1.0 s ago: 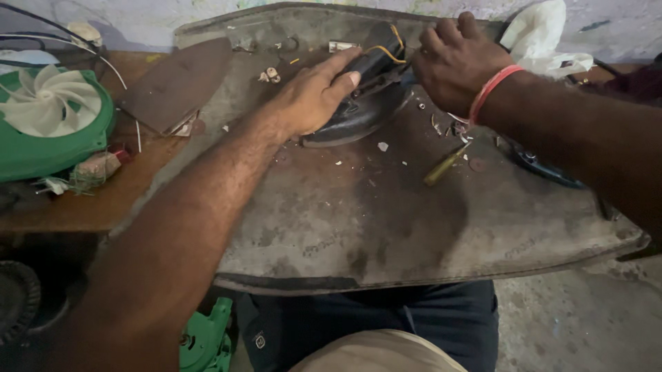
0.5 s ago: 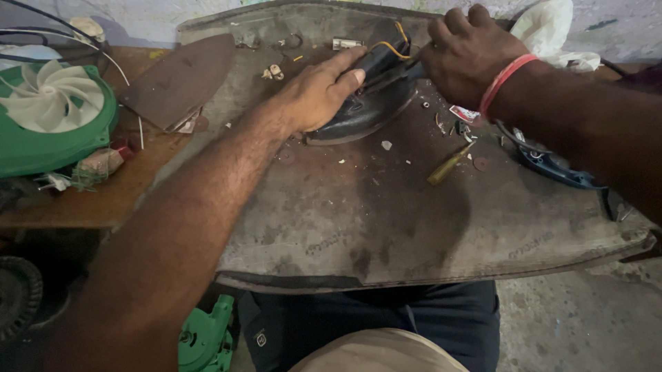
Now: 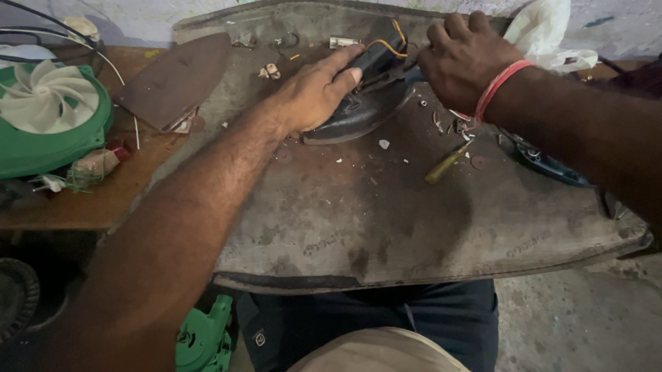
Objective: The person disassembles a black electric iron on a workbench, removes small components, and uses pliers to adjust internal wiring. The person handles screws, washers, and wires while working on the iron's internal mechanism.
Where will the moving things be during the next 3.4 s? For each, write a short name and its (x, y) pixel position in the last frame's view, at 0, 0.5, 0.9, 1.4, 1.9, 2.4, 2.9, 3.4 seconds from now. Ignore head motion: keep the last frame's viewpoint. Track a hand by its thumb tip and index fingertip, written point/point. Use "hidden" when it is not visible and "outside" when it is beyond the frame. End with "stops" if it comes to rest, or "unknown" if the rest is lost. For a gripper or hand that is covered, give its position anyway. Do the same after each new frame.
right hand: (429, 77)/(434, 54) (429, 71)/(425, 37) (428, 81)/(427, 54) (430, 78)/(430, 54) (425, 79)/(426, 41) (436, 88)/(438, 59) (435, 85)/(435, 51) (430, 84)/(424, 52)

